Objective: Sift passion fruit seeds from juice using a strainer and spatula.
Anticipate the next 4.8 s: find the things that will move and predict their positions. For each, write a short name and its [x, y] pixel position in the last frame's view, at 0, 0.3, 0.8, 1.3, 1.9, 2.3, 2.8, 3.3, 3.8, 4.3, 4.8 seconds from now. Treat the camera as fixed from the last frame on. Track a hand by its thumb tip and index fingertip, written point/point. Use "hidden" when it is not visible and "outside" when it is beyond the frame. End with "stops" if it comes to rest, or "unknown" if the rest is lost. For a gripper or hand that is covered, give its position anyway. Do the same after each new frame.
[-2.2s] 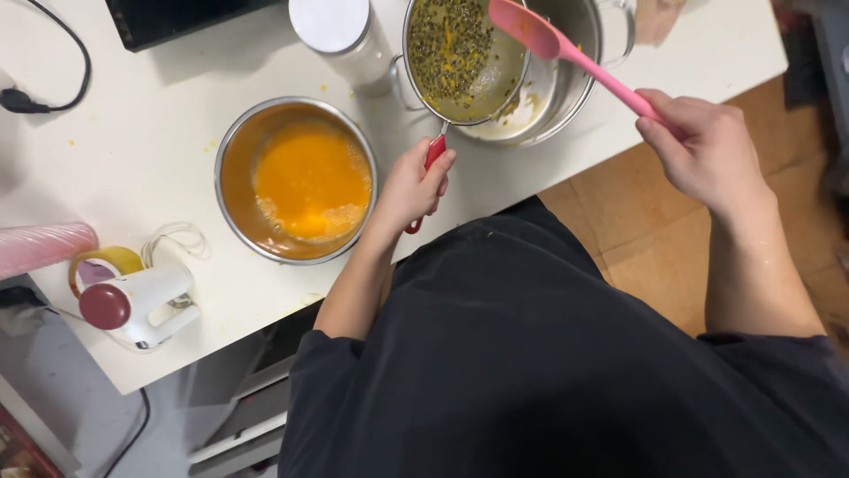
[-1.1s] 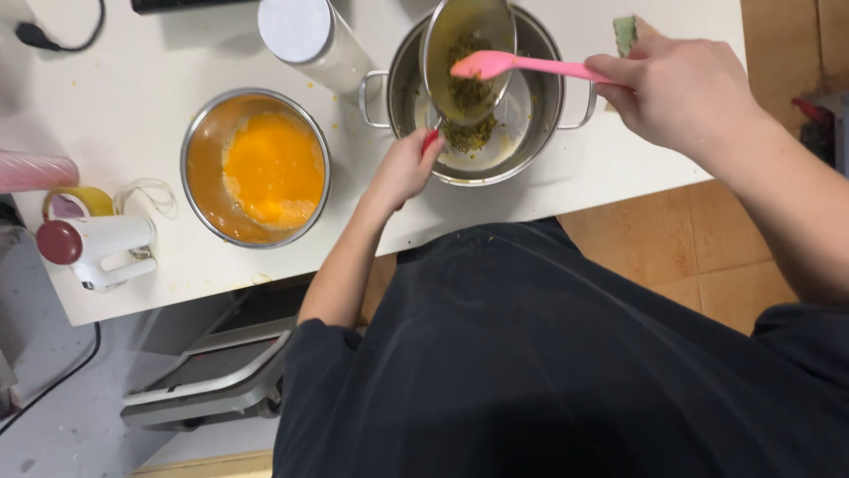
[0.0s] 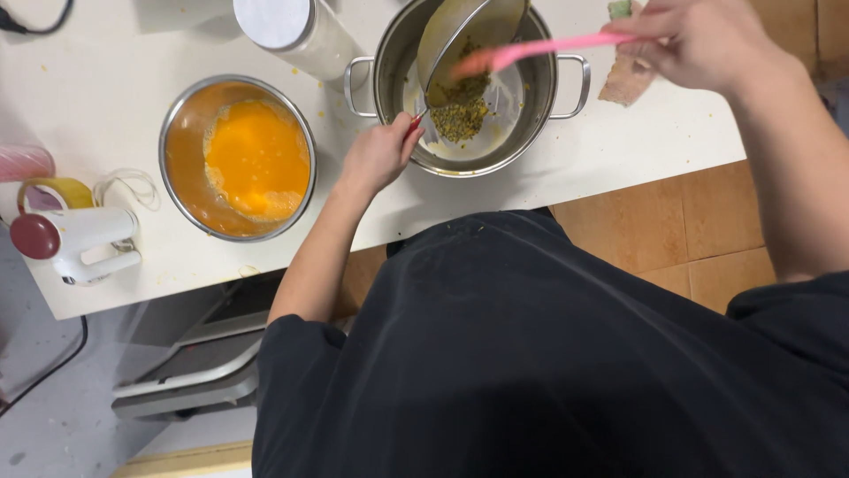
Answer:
metal strainer with red handle: [467, 40] [448, 38] [457, 52] [479, 49] [476, 52] [466, 51] [477, 46] [446, 45] [428, 53] [444, 58] [433, 58]
pink silicone spatula: [537, 49] [534, 26] [528, 33] [526, 64] [585, 34] [563, 40] [538, 92] [547, 60] [550, 86] [524, 120] [560, 96]
left hand: [420, 130]/[406, 130] [421, 125]/[405, 126] [422, 118]/[403, 126] [424, 117]/[404, 125] [424, 109]/[405, 114] [421, 108]/[401, 113] [423, 103]/[401, 108] [422, 106]/[415, 127] [413, 118]/[423, 148] stops
right hand: [620, 57]/[609, 39] [610, 50]/[620, 40] [598, 64]/[607, 56] [608, 66]/[609, 57] [619, 65]/[622, 59] [612, 62]/[612, 54] [607, 86]/[610, 79] [599, 97]/[599, 93] [587, 132]/[588, 121] [575, 144]/[576, 134] [601, 138]/[602, 130]

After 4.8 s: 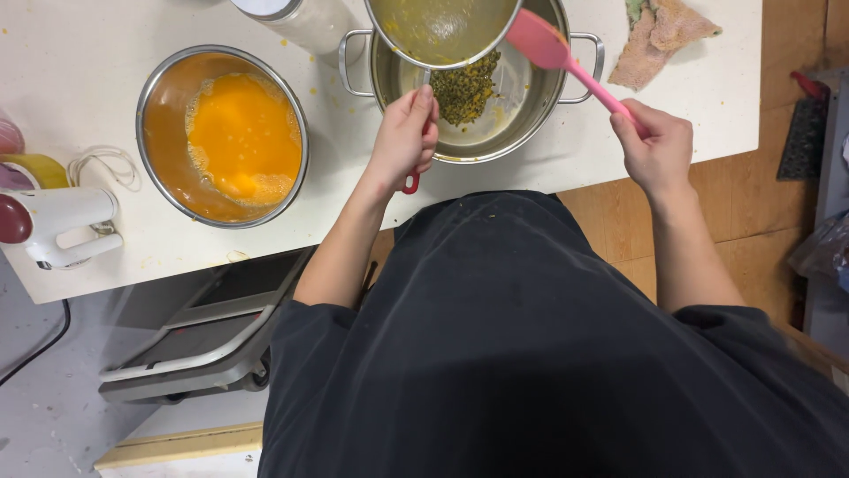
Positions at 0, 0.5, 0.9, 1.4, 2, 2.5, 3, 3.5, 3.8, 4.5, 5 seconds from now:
metal strainer with red handle: [442, 21] [436, 17] [408, 13] [430, 20] [460, 23] [461, 26] [435, 24] [433, 28] [447, 21] [455, 21] [436, 20]
pink silicone spatula: [573, 68] [541, 87] [558, 85] [577, 73] [533, 70] [503, 63] [526, 64] [529, 48] [556, 58] [538, 99] [527, 96]
left hand: [422, 87]/[431, 117] [431, 80]/[434, 106] [414, 71]/[417, 94] [421, 86]/[419, 99] [430, 95]/[419, 100] [430, 96]/[417, 100] [423, 92]/[410, 96] [422, 93]/[415, 94] [422, 91]/[412, 94] [422, 84]/[407, 87] [422, 74]/[414, 82]
right hand: [614, 114]/[615, 105] [594, 124]/[596, 119] [606, 131]/[609, 121] [624, 125]/[628, 118] [600, 118]/[601, 98] [588, 117]/[580, 94] [589, 119]/[583, 99] [613, 110]/[604, 87] [624, 108]/[620, 89] [600, 132]/[595, 116] [585, 151]/[580, 132]

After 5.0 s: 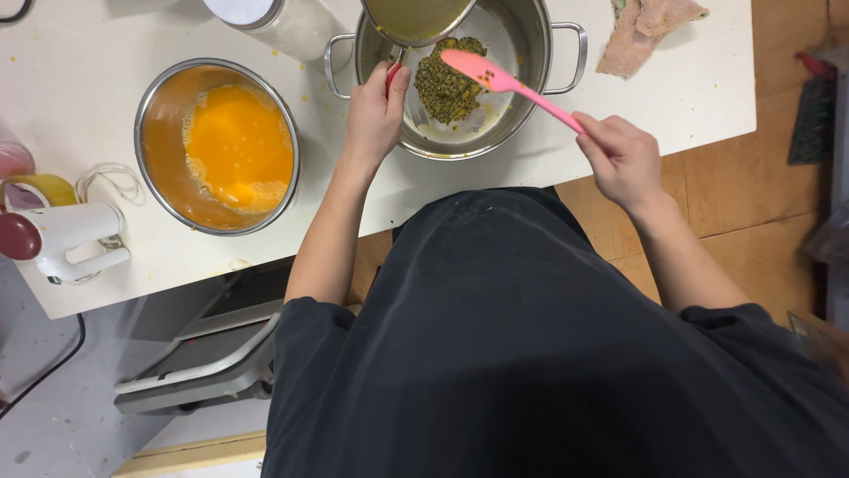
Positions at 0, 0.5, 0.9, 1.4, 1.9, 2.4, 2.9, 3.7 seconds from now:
metal strainer with red handle: [417, 16] [423, 17] [408, 26] [447, 42] [457, 43] [423, 42] [418, 40] [402, 36]
pink silicone spatula: [515, 86] [529, 93] [527, 80] [516, 75] [525, 88] [523, 87] [544, 68] [530, 98]
left hand: [406, 71]/[400, 80] [407, 77]/[402, 86] [403, 103]/[399, 111] [424, 128]/[416, 133] [428, 129]/[420, 132] [410, 125]/[401, 133] [384, 109]/[394, 141] [391, 107]/[392, 128]
right hand: [577, 139]/[571, 120] [588, 139]/[584, 121] [577, 133]/[583, 123] [536, 126]/[524, 120] [551, 146]/[539, 133] [557, 153]/[543, 141] [571, 137]/[570, 101] [576, 169]/[566, 138]

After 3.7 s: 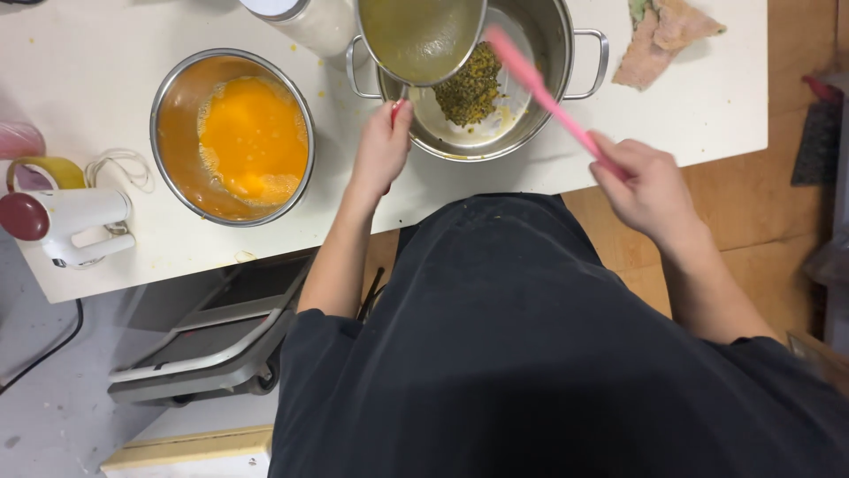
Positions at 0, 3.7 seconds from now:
metal strainer with red handle: [421, 32] outside
pink silicone spatula: [547, 101] outside
left hand: [405, 103]/[404, 123] outside
right hand: [589, 173]/[581, 142] outside

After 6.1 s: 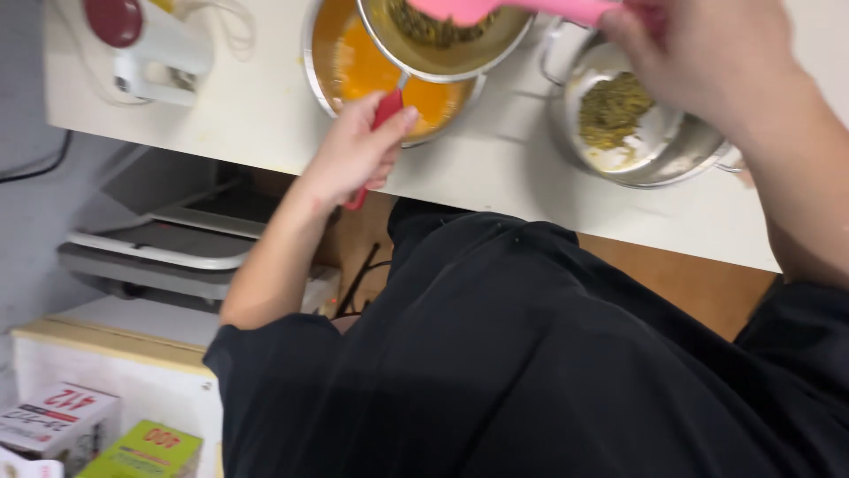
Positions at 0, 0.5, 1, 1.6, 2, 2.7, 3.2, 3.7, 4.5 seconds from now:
metal strainer with red handle: [443, 29] [355, 57] [375, 54] [367, 46] [370, 51] [373, 62] [361, 57] [370, 55] [381, 43]
pink silicone spatula: [531, 5] [394, 65] [410, 94] [417, 88] [421, 68] [417, 63] [402, 47] [419, 102] [419, 72]
left hand: [414, 114]/[400, 128] [345, 145]/[339, 156] [352, 142]/[341, 151] [349, 137]/[339, 148] [349, 138]/[340, 150] [354, 139]/[344, 149] [347, 134]/[338, 143] [357, 136]/[346, 146] [360, 135]/[353, 145]
right hand: [615, 27]/[632, 19] [437, 76]/[468, 72] [443, 100]/[475, 110] [457, 100]/[491, 112] [456, 86]/[482, 89] [458, 93]/[483, 93] [459, 92]/[472, 85] [456, 130]/[460, 115] [449, 118]/[460, 91]

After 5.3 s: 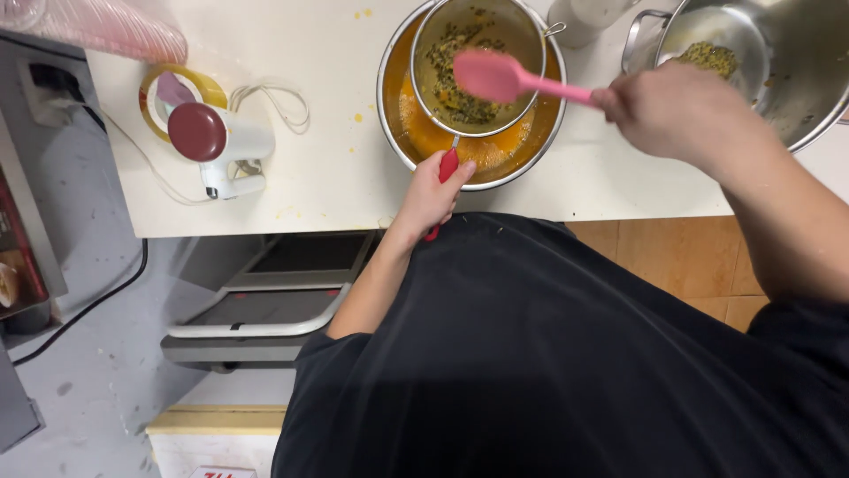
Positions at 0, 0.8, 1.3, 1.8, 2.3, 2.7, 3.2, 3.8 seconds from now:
metal strainer with red handle: [478, 66] [492, 82] [484, 65] [483, 64] [458, 58] [471, 62] [462, 51] [461, 45]
pink silicone spatula: [531, 82] [523, 76] [496, 63] [489, 78] [520, 35] [519, 67] [555, 101] [543, 90]
left hand: [472, 164]/[462, 174] [480, 176]/[459, 190] [480, 161]/[462, 175] [474, 163]/[456, 174] [454, 154]/[440, 166] [461, 155]/[447, 169] [439, 130]/[442, 157] [445, 131]/[445, 158]
right hand: [591, 93]/[606, 105] [571, 76]/[590, 83] [567, 66]/[576, 66] [552, 82]/[563, 85] [594, 84]/[592, 70] [597, 114]/[568, 88] [641, 149]/[608, 115] [609, 126]/[599, 133]

